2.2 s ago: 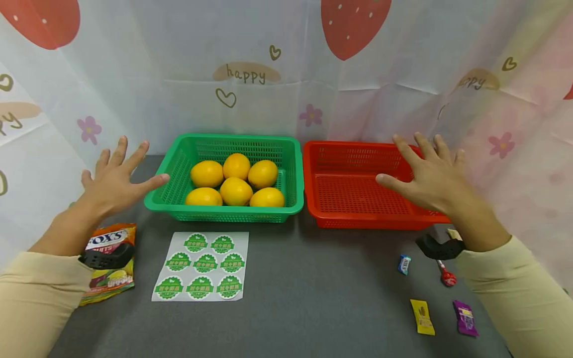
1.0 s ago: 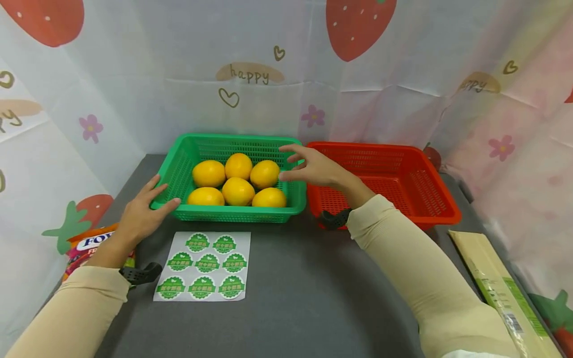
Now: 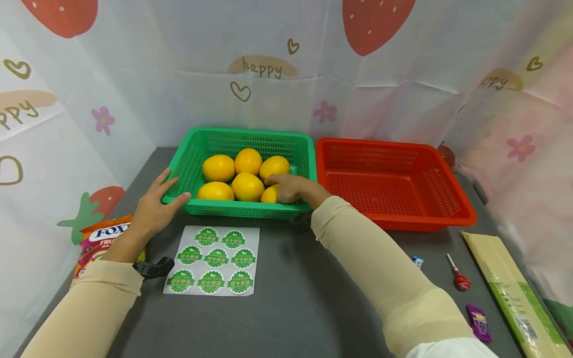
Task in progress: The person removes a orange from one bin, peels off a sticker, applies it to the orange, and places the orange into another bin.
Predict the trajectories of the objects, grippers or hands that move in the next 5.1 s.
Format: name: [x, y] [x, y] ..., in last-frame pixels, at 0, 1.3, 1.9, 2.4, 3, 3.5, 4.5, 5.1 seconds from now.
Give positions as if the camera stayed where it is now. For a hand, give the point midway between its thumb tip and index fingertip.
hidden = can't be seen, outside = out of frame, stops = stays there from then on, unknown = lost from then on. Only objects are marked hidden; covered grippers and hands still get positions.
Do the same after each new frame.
orange: [278, 197] [336, 245] [335, 249] [339, 249] [338, 250] [339, 244] [336, 247] [333, 253]
round green sticker: [207, 237] [207, 237] [207, 237] [207, 237] [207, 237] [208, 235] [235, 233] [313, 255]
right hand: [270, 190] [332, 237] [331, 245] [338, 239] [336, 241] [336, 243] [335, 245] [332, 250]

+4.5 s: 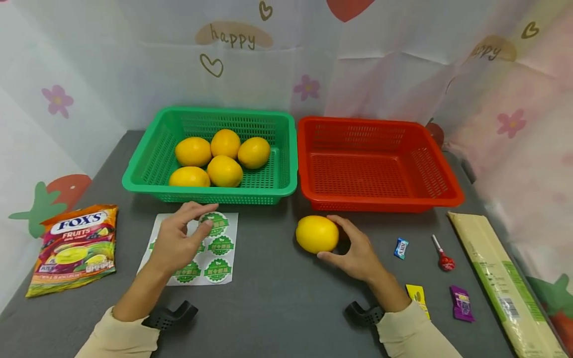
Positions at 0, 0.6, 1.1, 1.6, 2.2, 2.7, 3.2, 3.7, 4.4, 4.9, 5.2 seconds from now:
orange: [317, 234] [312, 241] [315, 241] [315, 240] [315, 239] [318, 240] [315, 239] [316, 240] [315, 240] [343, 207] [373, 161]
round green sticker: [206, 223] [289, 244] [316, 243] [316, 240] [314, 236] [320, 236] [317, 233] [317, 234] [315, 235] [343, 198] [376, 148]
left hand: [217, 213] [287, 219] [312, 224] [317, 235] [314, 228] [310, 221] [307, 222] [308, 223] [313, 236] [337, 205] [368, 158]
right hand: [317, 232] [312, 237] [315, 236] [315, 235] [314, 231] [321, 223] [324, 221] [402, 193] [435, 190] [428, 191] [429, 191]

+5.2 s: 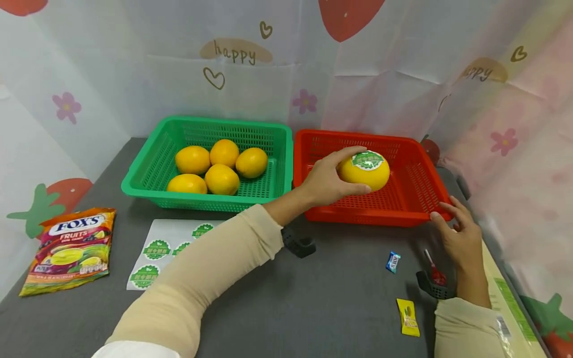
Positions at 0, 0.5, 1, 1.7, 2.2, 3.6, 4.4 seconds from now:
orange: [364, 172] [397, 187] [400, 203] stops
round green sticker: [368, 160] [403, 180] [406, 196] stops
left hand: [361, 170] [386, 184] [389, 198] [396, 177] [334, 149] [150, 180] [152, 182]
right hand: [423, 205] [422, 204] [422, 205] [421, 204] [421, 205] [422, 204] [386, 122]

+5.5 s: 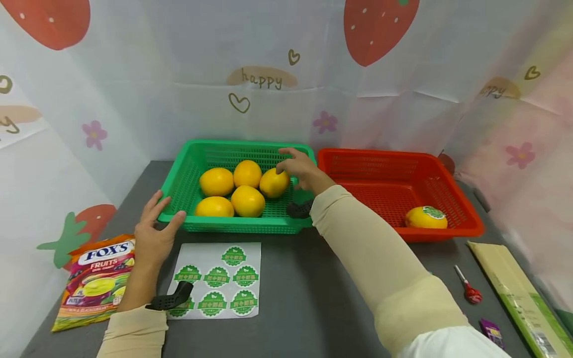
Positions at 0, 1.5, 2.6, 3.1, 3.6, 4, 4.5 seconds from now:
orange: [275, 183] [270, 181] [335, 264] stops
left hand: [181, 203] [182, 204] [181, 202] [214, 223] [231, 241] [233, 246] [235, 248]
right hand: [274, 161] [267, 178] [329, 254] stops

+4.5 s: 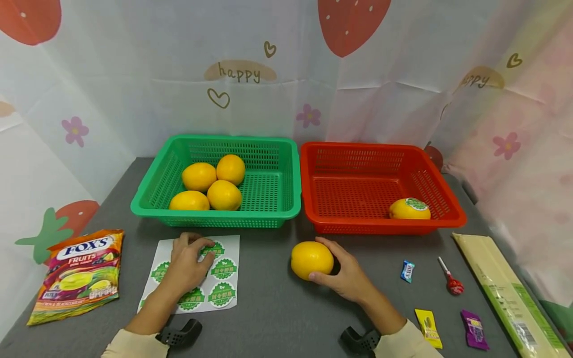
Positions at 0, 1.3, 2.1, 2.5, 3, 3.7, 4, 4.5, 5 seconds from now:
round green sticker: [213, 250] [217, 241] [305, 252] [309, 254] [314, 253] [314, 252] [315, 252] [312, 252] [311, 254]
left hand: [216, 243] [215, 232] [298, 237] [305, 240] [307, 240] [302, 241] [303, 242] [307, 247] [307, 249]
right hand: [308, 250] [307, 253] [304, 253] [304, 253] [310, 244] [311, 239] [317, 239] [406, 201] [433, 206]

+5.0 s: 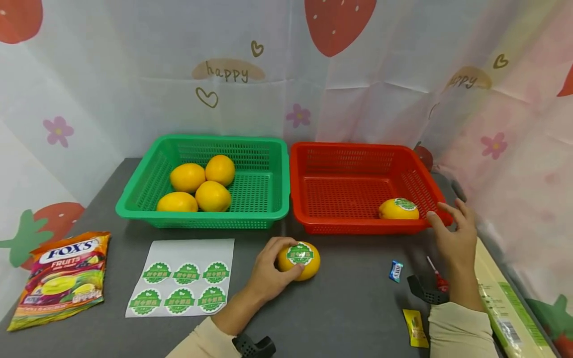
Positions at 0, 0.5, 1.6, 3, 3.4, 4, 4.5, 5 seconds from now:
orange: [299, 261] [308, 254] [364, 209] stops
round green sticker: [300, 255] [308, 247] [368, 202] stops
left hand: [297, 250] [307, 245] [359, 204] [302, 168] [182, 170] [139, 194] [142, 196] [146, 197]
right hand: [422, 206] [419, 209] [419, 208] [418, 207] [418, 207] [418, 207] [427, 202] [372, 152]

